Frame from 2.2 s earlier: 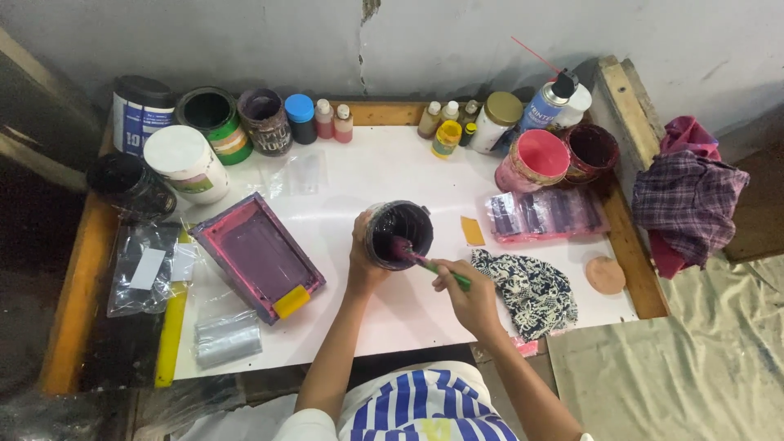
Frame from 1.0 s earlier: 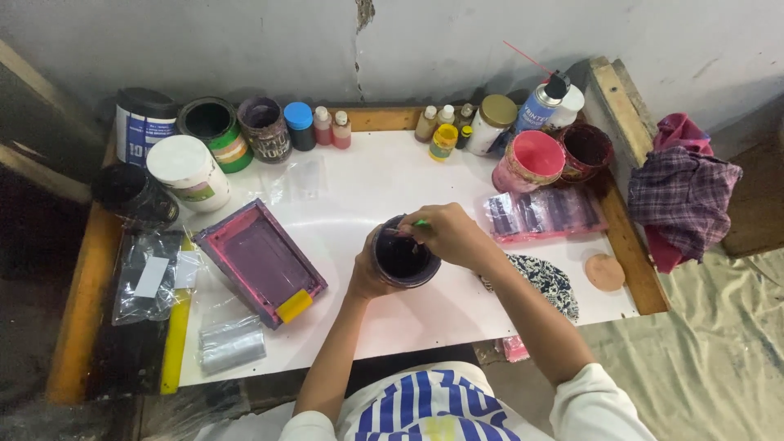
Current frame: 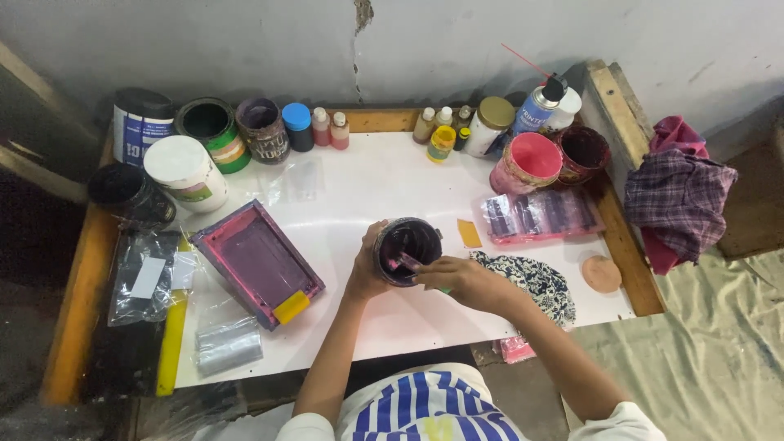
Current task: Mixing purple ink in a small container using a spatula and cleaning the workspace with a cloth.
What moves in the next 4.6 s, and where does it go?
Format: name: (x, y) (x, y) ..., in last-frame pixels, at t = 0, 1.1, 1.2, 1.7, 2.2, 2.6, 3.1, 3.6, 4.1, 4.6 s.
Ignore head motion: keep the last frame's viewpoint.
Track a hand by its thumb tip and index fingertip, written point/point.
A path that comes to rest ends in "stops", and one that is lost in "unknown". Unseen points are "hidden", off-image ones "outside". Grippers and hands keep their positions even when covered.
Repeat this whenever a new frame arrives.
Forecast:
tub of dark purple ink: (407, 251) (408, 247) (409, 248) (413, 247) (416, 248) (409, 248) (409, 246) (406, 243) (395, 237) (394, 235)
green-handled spatula: (414, 265) (422, 267) (425, 268) (434, 259) (426, 281) (435, 273) (426, 266) (434, 266) (451, 251) (451, 254)
left hand: (422, 275)/(384, 226) (415, 254)/(387, 224) (417, 255)/(388, 226) (415, 255)/(392, 225) (417, 263)/(393, 233) (411, 249)/(385, 225) (412, 250)/(385, 226) (405, 248)/(383, 223) (412, 259)/(367, 216) (410, 260)/(365, 217)
right hand: (428, 286)/(413, 282) (437, 291)/(425, 284) (443, 291)/(430, 284) (445, 286)/(436, 276) (432, 303)/(430, 284) (453, 279)/(444, 272) (454, 285)/(445, 275) (466, 290)/(457, 278) (495, 279)/(482, 272) (488, 285)/(480, 272)

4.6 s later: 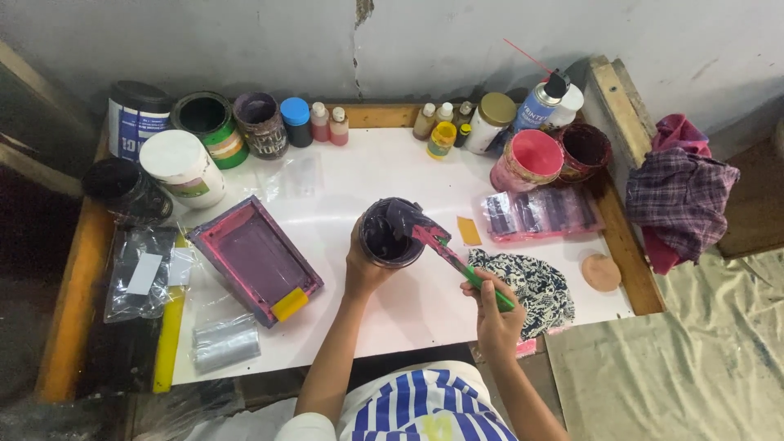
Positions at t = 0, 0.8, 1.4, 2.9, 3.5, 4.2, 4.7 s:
tub of dark purple ink: (391, 234) (392, 235) (393, 234) (409, 252) (411, 255) (413, 254) (408, 249)
green-handled spatula: (448, 254) (446, 259) (443, 261) (448, 262) (430, 261) (428, 281) (426, 273)
left hand: (407, 259)/(362, 216) (405, 257)/(362, 217) (408, 254)/(363, 218) (414, 259)/(389, 228) (416, 263)/(391, 229) (411, 256)/(394, 231) (414, 267)/(380, 230)
right hand: (485, 285)/(477, 273) (482, 289)/(474, 275) (471, 282)/(460, 270) (456, 270)/(449, 260) (446, 285)/(432, 278) (443, 299)/(432, 295) (452, 284)/(442, 279)

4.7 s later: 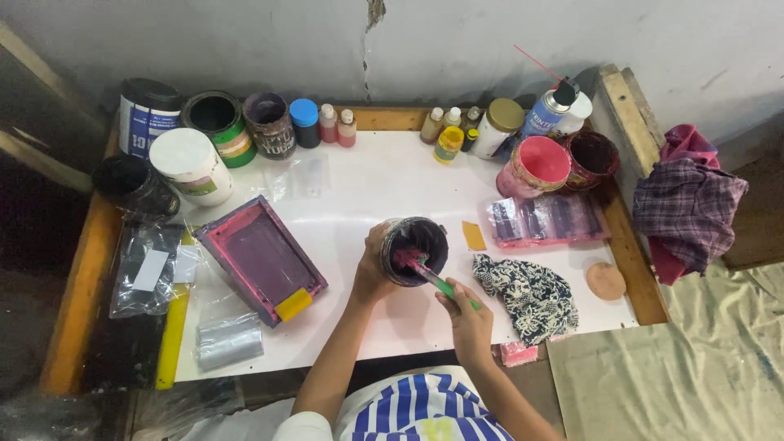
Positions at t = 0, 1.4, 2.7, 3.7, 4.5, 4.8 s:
tub of dark purple ink: (414, 251) (394, 231) (397, 232) (398, 228) (394, 138) (384, 129)
green-handled spatula: (431, 276) (449, 253) (441, 257) (435, 233) (426, 136) (404, 134)
black and white patterned cloth: (532, 296) (532, 296) (532, 296) (532, 296) (478, 288) (455, 259)
left hand: (420, 270)/(388, 232) (414, 255)/(370, 218) (417, 259)/(371, 219) (416, 255)/(372, 215) (405, 166)/(380, 175) (385, 177)/(379, 177)
right hand: (457, 288)/(447, 282) (484, 282)/(476, 270) (466, 280)/(458, 270) (472, 256)/(474, 245) (436, 300)/(451, 270) (423, 264)/(427, 239)

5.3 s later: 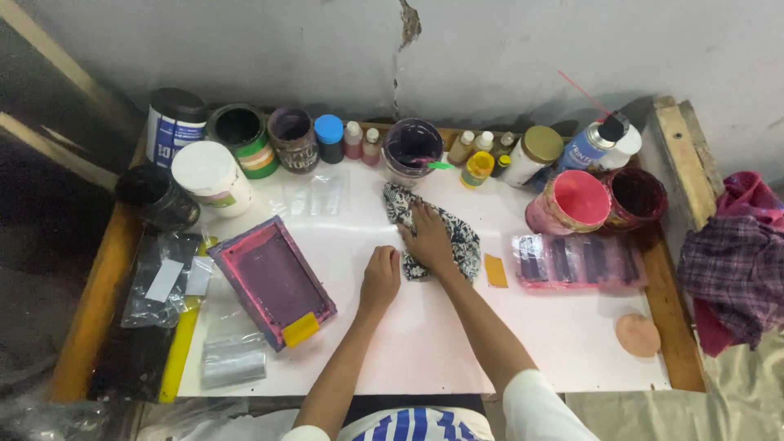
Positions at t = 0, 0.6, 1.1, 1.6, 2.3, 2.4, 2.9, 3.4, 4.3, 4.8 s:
black and white patterned cloth: (435, 235) (433, 232) (432, 279) (438, 308) (439, 311) stops
left hand: (397, 252)/(395, 256) (386, 250)/(389, 255) (389, 252)/(389, 250) (416, 270)/(411, 260) (395, 269)/(398, 267) (392, 282)/(404, 282) (413, 281)/(412, 277) (423, 293)/(415, 292) (413, 277)/(403, 272) (422, 278)/(415, 273)
right hand: (397, 225)/(411, 203) (397, 221)/(410, 200) (396, 270)/(409, 247) (387, 306)/(397, 274) (400, 314)/(406, 301) (436, 292)/(425, 288) (467, 264)/(428, 257) (470, 264)/(423, 253) (473, 271)/(428, 256) (474, 270)/(427, 256)

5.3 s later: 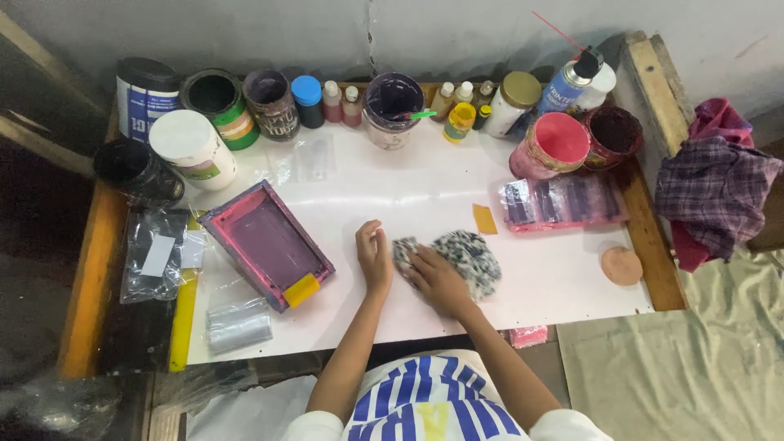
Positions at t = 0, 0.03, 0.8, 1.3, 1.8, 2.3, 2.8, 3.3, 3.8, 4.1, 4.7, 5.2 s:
black and white patterned cloth: (453, 263) (458, 266) (512, 280) stops
long clear plastic sheet: (295, 163) (295, 163) (295, 163) (290, 162) (374, 205) (416, 224) (421, 226) (416, 222) (409, 221) stops
left hand: (378, 229)/(381, 225) (379, 228)/(381, 225) (375, 228)/(375, 216) (369, 234)/(359, 221) (363, 225)/(364, 212) (408, 234)/(393, 222) (436, 259)/(421, 238) (400, 240)/(395, 230) (394, 233)/(390, 238) (365, 235)/(367, 234) (390, 234)/(391, 239) (369, 236)/(370, 234)
right hand: (407, 274)/(407, 255) (414, 275)/(413, 256) (360, 220)/(354, 208) (309, 166)/(304, 149) (382, 205)/(375, 203) (435, 237)/(433, 228) (431, 233)/(440, 225) (448, 226)/(458, 219) (422, 236)/(428, 240) (423, 236)/(440, 209) (412, 251)/(415, 238) (418, 237)/(420, 228)

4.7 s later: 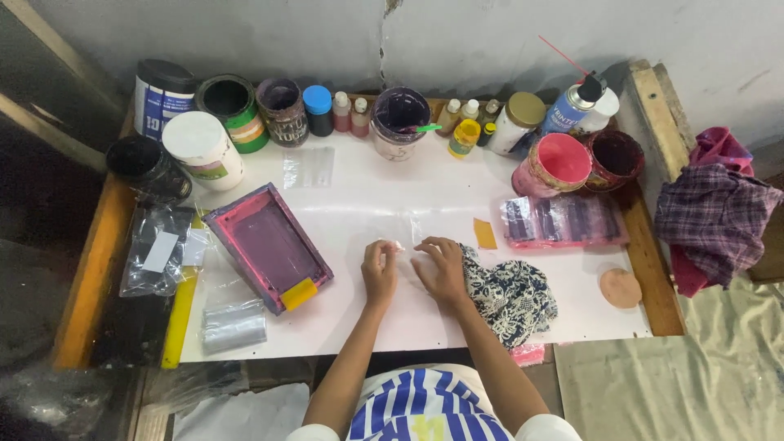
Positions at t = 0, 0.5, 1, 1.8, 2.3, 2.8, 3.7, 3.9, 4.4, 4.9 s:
long clear plastic sheet: (407, 232) (408, 226) (412, 233) (413, 240) (418, 243) (427, 239) (413, 207) (414, 206) (408, 198) (408, 202)
left hand: (391, 243)/(391, 247) (370, 243)/(372, 241) (363, 244)/(366, 241) (408, 259)/(394, 240) (407, 255)/(404, 251) (412, 258)/(403, 260) (363, 193)/(344, 173) (372, 215)/(361, 200) (386, 227)/(374, 209) (393, 225)/(378, 213)
right hand: (412, 260)/(415, 248) (419, 247)/(421, 238) (444, 241)/(448, 234) (414, 264)/(413, 255) (435, 253)/(432, 250) (474, 241)/(473, 241) (470, 206)/(472, 206) (466, 206)/(478, 201) (451, 215)/(456, 204) (447, 216)/(451, 208)

